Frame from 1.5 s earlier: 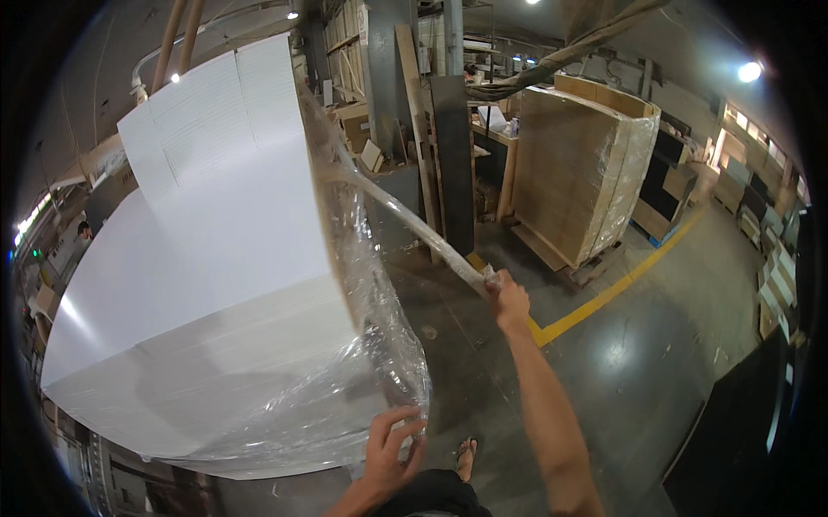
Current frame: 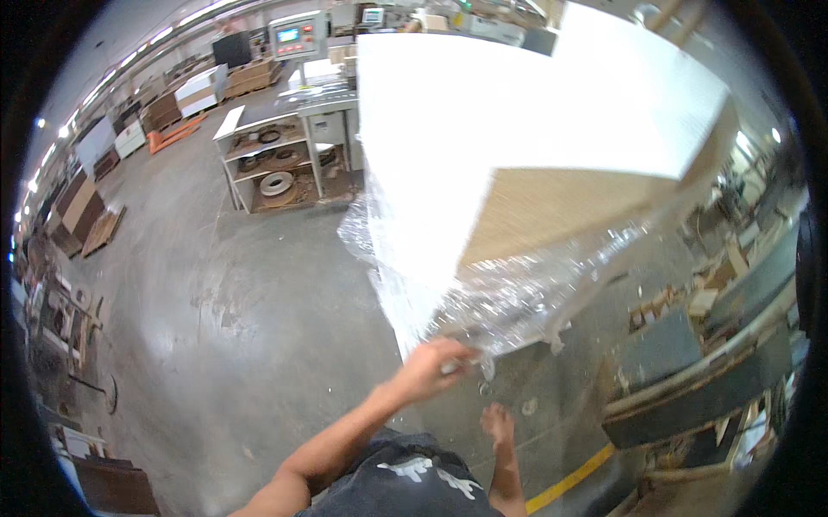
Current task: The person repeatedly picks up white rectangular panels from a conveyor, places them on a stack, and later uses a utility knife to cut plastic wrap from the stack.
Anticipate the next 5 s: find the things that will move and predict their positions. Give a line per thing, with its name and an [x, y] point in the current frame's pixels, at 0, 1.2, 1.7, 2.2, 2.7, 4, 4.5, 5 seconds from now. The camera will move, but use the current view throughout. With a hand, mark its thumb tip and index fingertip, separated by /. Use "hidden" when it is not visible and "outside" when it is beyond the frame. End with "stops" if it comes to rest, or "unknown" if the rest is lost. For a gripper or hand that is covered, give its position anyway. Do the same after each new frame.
yellow utility knife: hidden [307, 86] [307, 86] [311, 93] [290, 109] [197, 331] [223, 362] [242, 421]
clear plastic wrap: [517, 291] [564, 350] stops
left hand: [465, 371]/[477, 356] [253, 339]/[259, 342] [226, 212]/[225, 215] [219, 204]/[217, 209] [242, 166]/[244, 170] [290, 246]/[289, 248] [325, 311]/[333, 317] [277, 284]/[282, 280]
right hand: [498, 409]/[495, 408] [306, 204]/[310, 207] [290, 126]/[295, 123] [310, 98]/[320, 93] [288, 120]/[297, 117] [211, 328]/[208, 324] [237, 367]/[235, 363] [254, 440]/[245, 424]

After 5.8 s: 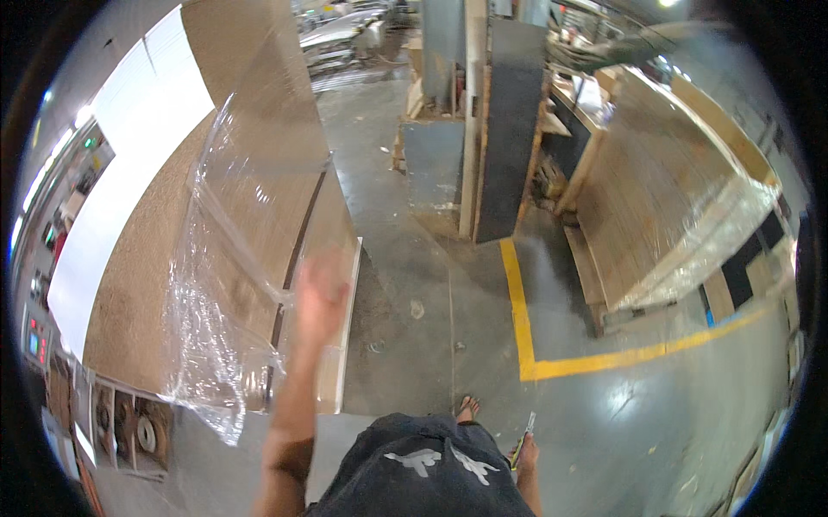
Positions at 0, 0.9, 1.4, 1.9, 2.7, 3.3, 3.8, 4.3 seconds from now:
yellow utility knife: [523, 442] [450, 213] [399, 140] [457, 167] [330, 142] [323, 218] [292, 206] hidden
clear plastic wrap: [226, 284] [231, 271] [230, 244] [254, 225] [205, 323] stops
left hand: [343, 284]/[337, 257] [245, 106]/[229, 92] [237, 99]/[228, 99] [269, 116]/[258, 123] [333, 137]/[339, 141] [330, 213]/[337, 217] [296, 202]/[303, 206] [305, 189]/[312, 195]
right hand: [529, 433]/[517, 442] [441, 208]/[443, 217] [394, 139]/[394, 146] [456, 162]/[451, 165] [356, 55]/[355, 62] [307, 46]/[307, 50] [282, 55]/[284, 58] [274, 57]/[277, 61]

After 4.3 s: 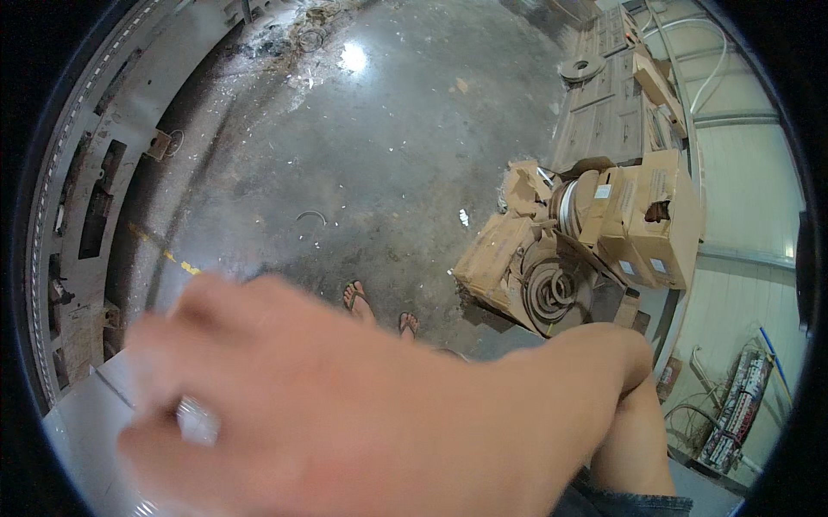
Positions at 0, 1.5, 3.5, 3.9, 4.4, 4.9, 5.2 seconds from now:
yellow utility knife: hidden [338, 389] outside outside outside outside outside
clear plastic wrap: [110, 427] [110, 427] outside outside outside outside outside
left hand: [314, 400]/[323, 403] [341, 393]/[347, 395] outside outside outside outside outside
right hand: outside/[302, 429] [491, 341]/[476, 334] outside outside outside outside outside

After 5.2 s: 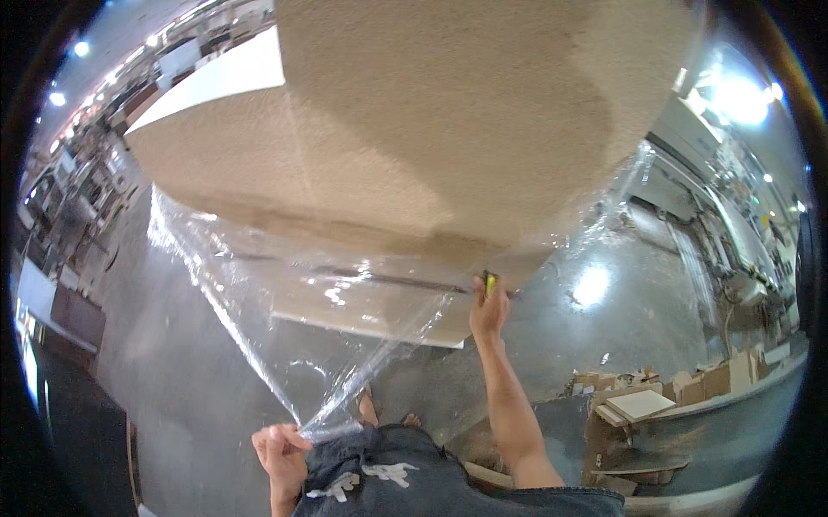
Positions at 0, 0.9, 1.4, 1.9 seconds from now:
yellow utility knife: [489, 282] [477, 337] [405, 373] [413, 358]
clear plastic wrap: [323, 323] [279, 317] [260, 333] [254, 352]
left hand: [273, 427]/[286, 436] [169, 403]/[183, 424] [151, 420]/[164, 432] [149, 448]/[155, 456]
right hand: [479, 286]/[485, 287] [464, 334]/[466, 334] [401, 367]/[410, 373] [409, 356]/[420, 360]

